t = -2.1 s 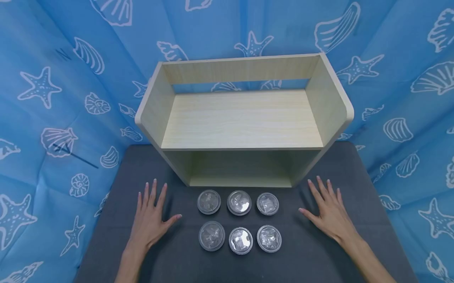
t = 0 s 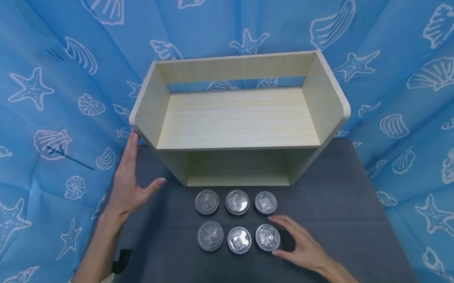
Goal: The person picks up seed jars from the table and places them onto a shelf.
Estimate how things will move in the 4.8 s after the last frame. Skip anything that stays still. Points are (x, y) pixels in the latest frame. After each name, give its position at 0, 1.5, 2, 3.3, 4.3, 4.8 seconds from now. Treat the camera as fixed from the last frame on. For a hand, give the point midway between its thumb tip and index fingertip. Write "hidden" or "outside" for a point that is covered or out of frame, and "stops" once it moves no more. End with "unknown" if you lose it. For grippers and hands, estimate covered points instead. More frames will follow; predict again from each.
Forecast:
clear lidded jar of dark seeds: (267, 237) (266, 235) (263, 229) (248, 202) (230, 165) (217, 145)
left hand: (154, 157) (145, 121) (143, 113) (142, 104) stops
right hand: (276, 235) (267, 236) (264, 231) (250, 202) (232, 164) (217, 144)

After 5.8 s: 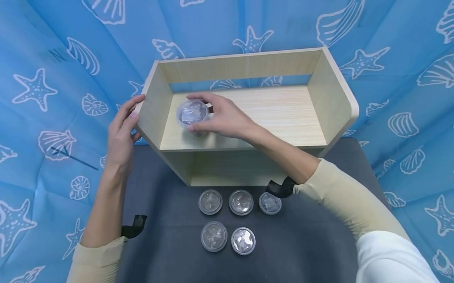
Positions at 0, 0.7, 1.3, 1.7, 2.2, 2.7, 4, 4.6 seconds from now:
clear lidded jar of dark seeds: (194, 116) (181, 113) (177, 114) stops
right hand: (192, 112) (181, 107) (176, 106) (180, 104) (193, 105) (212, 117) (259, 160) (272, 173)

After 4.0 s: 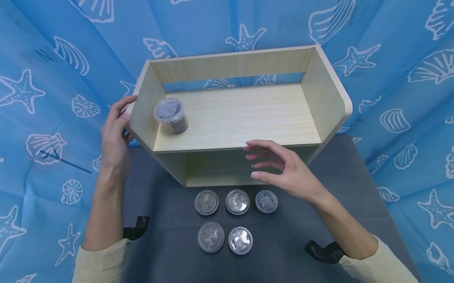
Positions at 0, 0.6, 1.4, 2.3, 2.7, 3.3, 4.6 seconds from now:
right hand: (255, 159) (267, 171) (269, 187) (271, 198) (269, 201) (270, 200) (272, 192)

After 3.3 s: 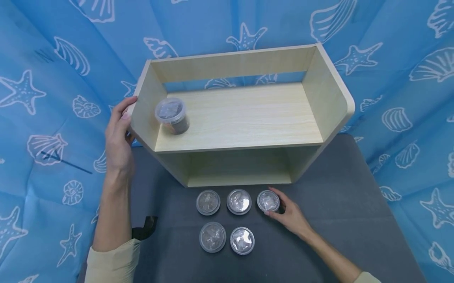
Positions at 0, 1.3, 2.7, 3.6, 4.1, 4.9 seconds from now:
clear lidded seed jar with red and green label: (268, 201) (270, 193) (265, 168) (255, 127) (243, 113) (228, 107)
right hand: (272, 200) (274, 192) (267, 168) (257, 123) (245, 108) (228, 101)

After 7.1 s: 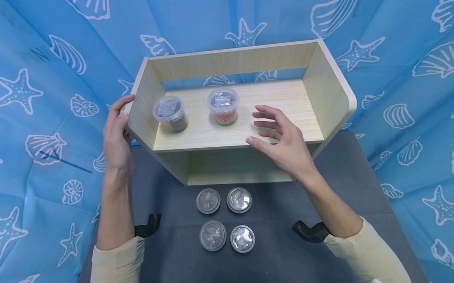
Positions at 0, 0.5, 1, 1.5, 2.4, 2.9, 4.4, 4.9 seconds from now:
right hand: (257, 124) (263, 148) (256, 183) (251, 203) (247, 225) (246, 233) (245, 241) (246, 237)

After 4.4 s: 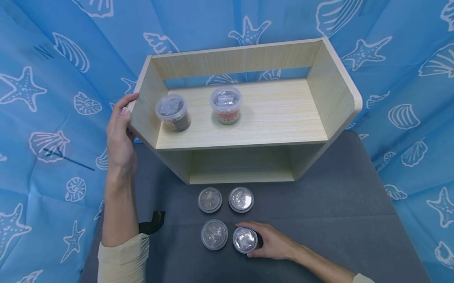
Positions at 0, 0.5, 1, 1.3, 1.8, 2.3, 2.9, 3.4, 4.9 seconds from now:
clear lidded seed jar with orange label: (245, 240) (246, 236) (249, 226) (252, 218) (257, 206) (258, 190) (264, 174) (272, 146) (276, 103)
right hand: (247, 240) (248, 237) (250, 226) (253, 217) (258, 204) (260, 189) (266, 172) (275, 143) (282, 97)

